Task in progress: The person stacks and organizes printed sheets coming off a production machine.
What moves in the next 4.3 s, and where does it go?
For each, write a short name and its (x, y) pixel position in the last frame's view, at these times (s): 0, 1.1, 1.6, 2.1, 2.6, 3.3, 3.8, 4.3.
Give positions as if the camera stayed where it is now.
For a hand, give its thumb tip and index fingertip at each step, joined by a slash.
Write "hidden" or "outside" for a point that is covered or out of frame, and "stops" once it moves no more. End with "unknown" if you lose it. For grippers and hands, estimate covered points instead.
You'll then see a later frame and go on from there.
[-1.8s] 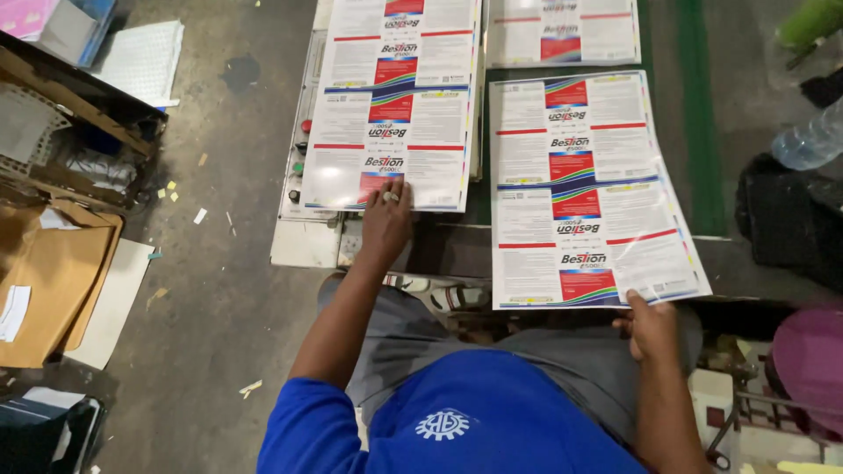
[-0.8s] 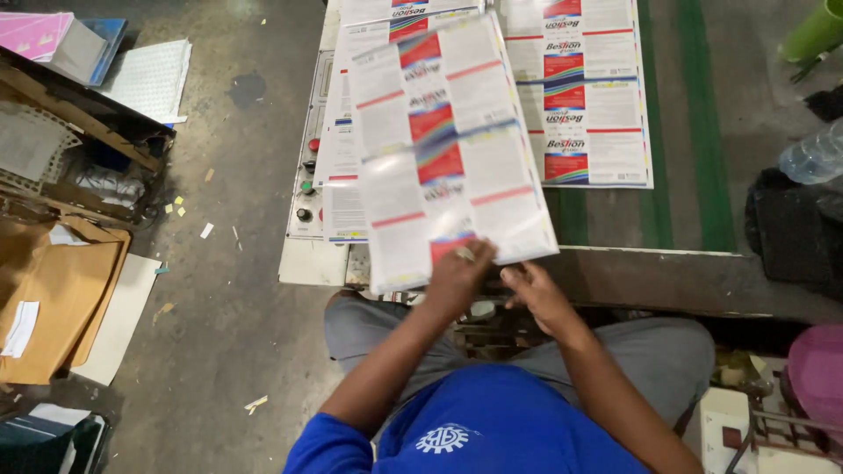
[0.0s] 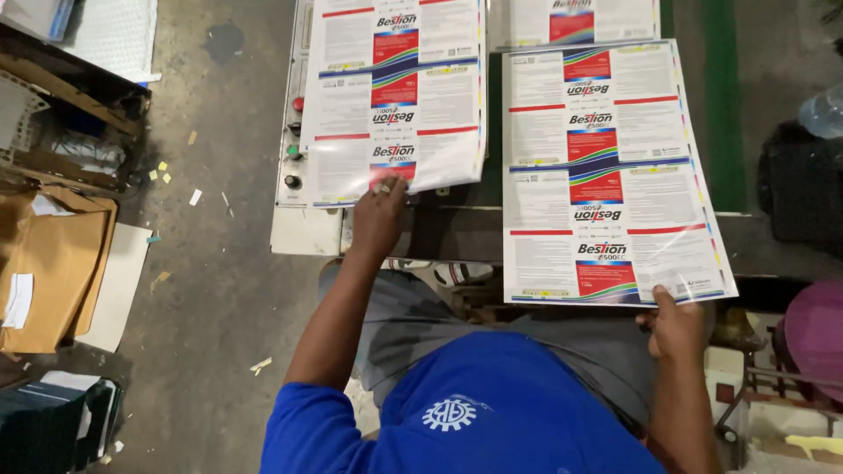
printed Bestion label sheet: (599, 167) (623, 33) (623, 33) (623, 33) hidden hidden hidden hidden
printed Bestion label sheet: (394, 72) (477, 147) (578, 181) (582, 171) (582, 109) (577, 9) stops
printed Bestion label sheet: hidden (358, 64) (358, 64) (410, 70) (414, 71) (509, 152) (594, 178) (577, 133)
printed Bestion label sheet: hidden hidden hidden hidden (456, 149) (456, 149) (400, 67) (409, 80)
left hand: (407, 204)/(404, 181) (510, 271)/(515, 248) (434, 180)/(411, 139) (413, 183)/(407, 188) (392, 174)/(397, 162) (471, 230)/(472, 216) (410, 180)/(412, 170) (420, 206)/(424, 192)
right hand: (657, 288)/(657, 279) (554, 264)/(547, 257) (655, 308)/(653, 302) (628, 292)/(626, 282) (621, 234)/(630, 220) (592, 269)/(589, 265) (654, 301)/(649, 293) (616, 235)/(608, 229)

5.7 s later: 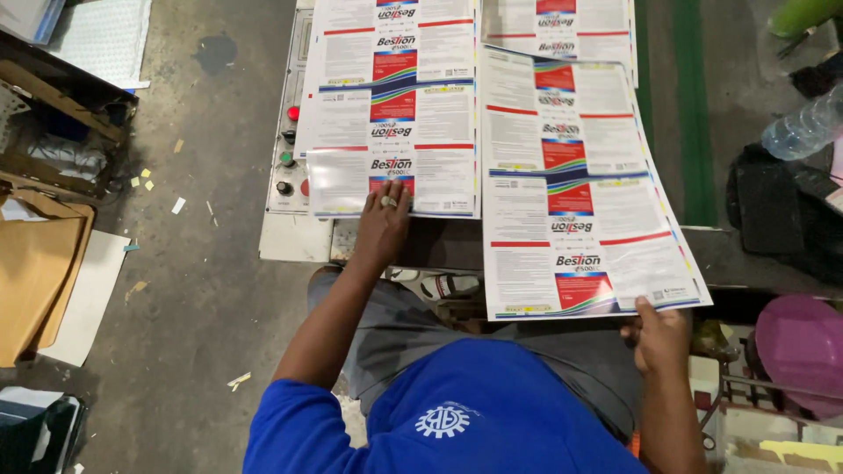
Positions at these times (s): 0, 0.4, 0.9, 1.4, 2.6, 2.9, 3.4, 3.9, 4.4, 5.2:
printed Bestion label sheet: (570, 175) (558, 186) (547, 108) (551, 40) outside outside hidden hidden hidden hidden
printed Bestion label sheet: (394, 87) (392, 97) (387, 100) (398, 77) (558, 115) (543, 73) outside outside outside hidden
printed Bestion label sheet: hidden hidden hidden outside (369, 45) (375, 56) (413, 91) (441, 121) (539, 123) (545, 104)
printed Bestion label sheet: hidden hidden hidden hidden hidden hidden (296, 22) (296, 22) (296, 22) (355, 30)
left hand: (404, 216)/(402, 187) (392, 196)/(391, 189) (397, 207)/(395, 200) (406, 223)/(406, 215) (412, 182)/(392, 151) (398, 182)/(400, 172) (462, 221)/(462, 202) (506, 257)/(505, 231) (393, 185)/(365, 148) (381, 166)/(377, 162)
right hand: (640, 300)/(637, 295) (618, 297)/(610, 294) (599, 197)/(595, 190) (594, 115)/(591, 109) (613, 239)/(608, 230) (586, 182)/(583, 173) (529, 219)/(523, 209) (527, 239)/(519, 234) (615, 244)/(613, 235) (602, 205)/(598, 199)

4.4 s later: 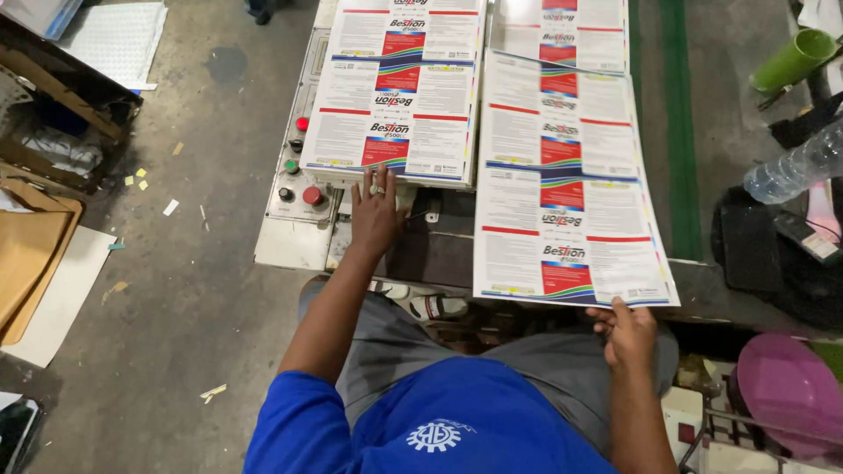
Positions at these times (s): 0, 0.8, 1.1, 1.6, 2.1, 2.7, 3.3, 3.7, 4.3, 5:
printed Bestion label sheet: (562, 174) (570, 156) (584, 141) (572, 122) outside outside hidden hidden hidden hidden
printed Bestion label sheet: (399, 62) (426, 73) (431, 62) (429, 56) (450, 8) (510, 51) (596, 70) outside outside outside
left hand: (409, 210)/(388, 170) (400, 189)/(397, 185) (391, 187)/(395, 182) (390, 190)/(395, 179) (385, 210)/(395, 187) (493, 226)/(493, 204) (281, 204)/(271, 196) (280, 213)/(271, 210) (290, 209)/(274, 206) (300, 190)/(287, 189)
right hand: (616, 298)/(614, 289) (607, 258)/(603, 252) (629, 250)/(624, 242) (607, 228)/(606, 218) (626, 45)/(620, 41) (514, 211)/(508, 208) (608, 195)/(606, 189) (600, 93)/(596, 88) (572, 197)/(593, 184) (491, 276)/(506, 256)

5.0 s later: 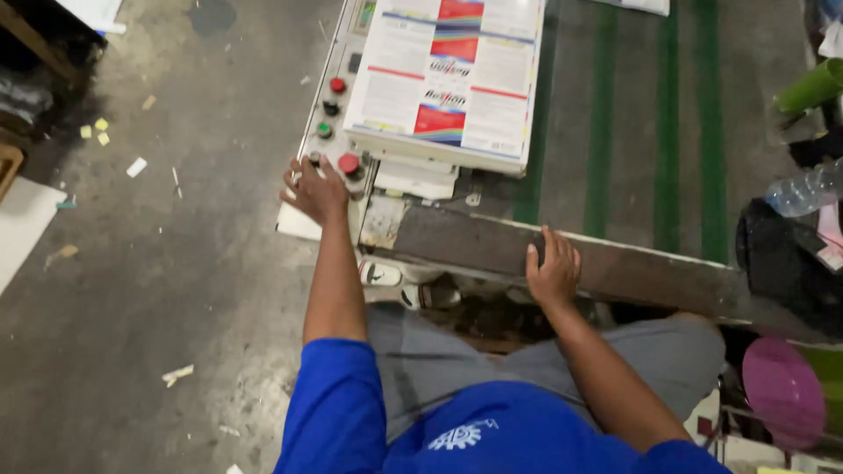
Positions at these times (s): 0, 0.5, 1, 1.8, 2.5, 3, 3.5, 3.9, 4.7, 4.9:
thick stack of printed sheets: (456, 37) (456, 37) (456, 37) (456, 37) (456, 37) (456, 37) (456, 37) (456, 37) (480, 39) (460, 20)
small black control knob: (315, 161) (333, 156) stops
left hand: (323, 160)/(306, 159) (302, 189)/(282, 171) (321, 180)/(302, 166) (354, 193)/(329, 175) (395, 210)/(368, 184) (249, 233)/(246, 235) (252, 122)/(244, 127) outside outside outside
right hand: (531, 247)/(546, 227) (534, 248)/(548, 233) (538, 267)/(549, 250) (564, 238)/(568, 221) (586, 220)/(607, 214) unknown

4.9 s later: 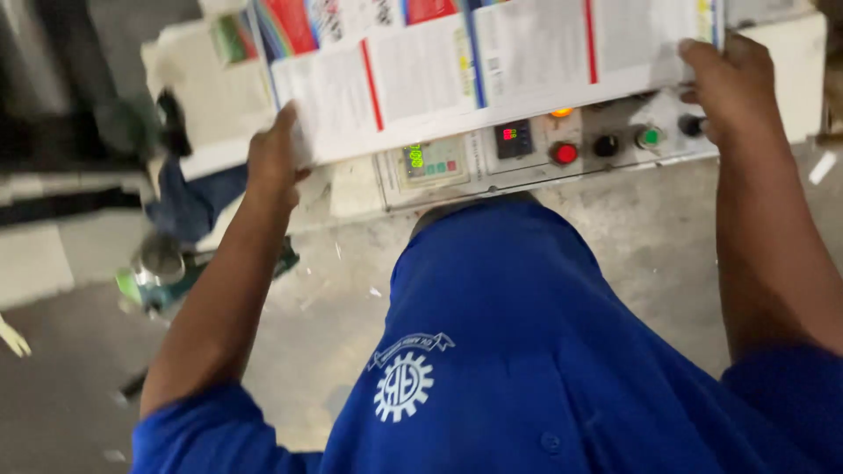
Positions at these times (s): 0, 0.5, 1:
thick stack of printed sheets: (474, 46) (492, 16) (505, 33)
left hand: (293, 106)/(298, 122) (249, 104)/(300, 85) (237, 131)/(237, 69)
right hand: (691, 45)/(692, 41) (758, 8)/(723, 46) unknown

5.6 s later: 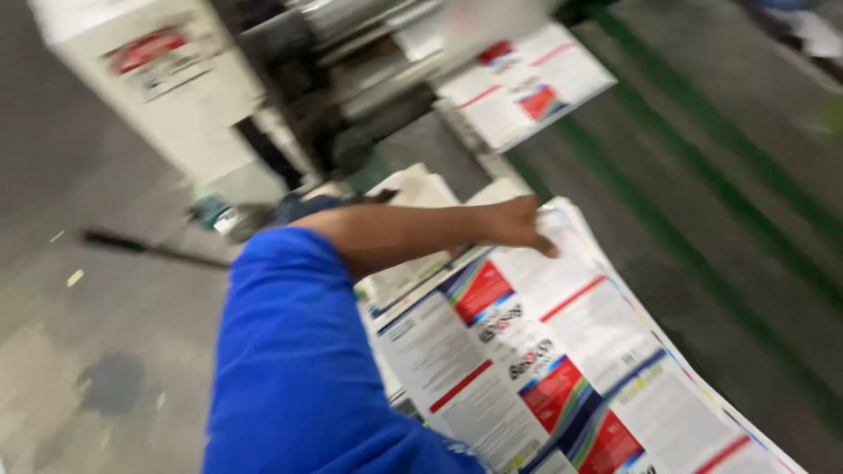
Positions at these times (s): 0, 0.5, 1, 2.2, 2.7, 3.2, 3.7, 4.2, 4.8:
thick stack of printed sheets: (586, 402) (722, 387) (675, 390) (650, 404) (674, 414) (669, 391) (668, 408) (655, 377) (628, 364)
left hand: (558, 257)/(546, 243) (622, 274)/(636, 203) (499, 238)/(496, 206) (483, 192)/(503, 185) (474, 285)/(481, 236) (485, 218)/(501, 196) (446, 208)/(473, 196) (438, 190)/(469, 179) (437, 194)/(484, 170)

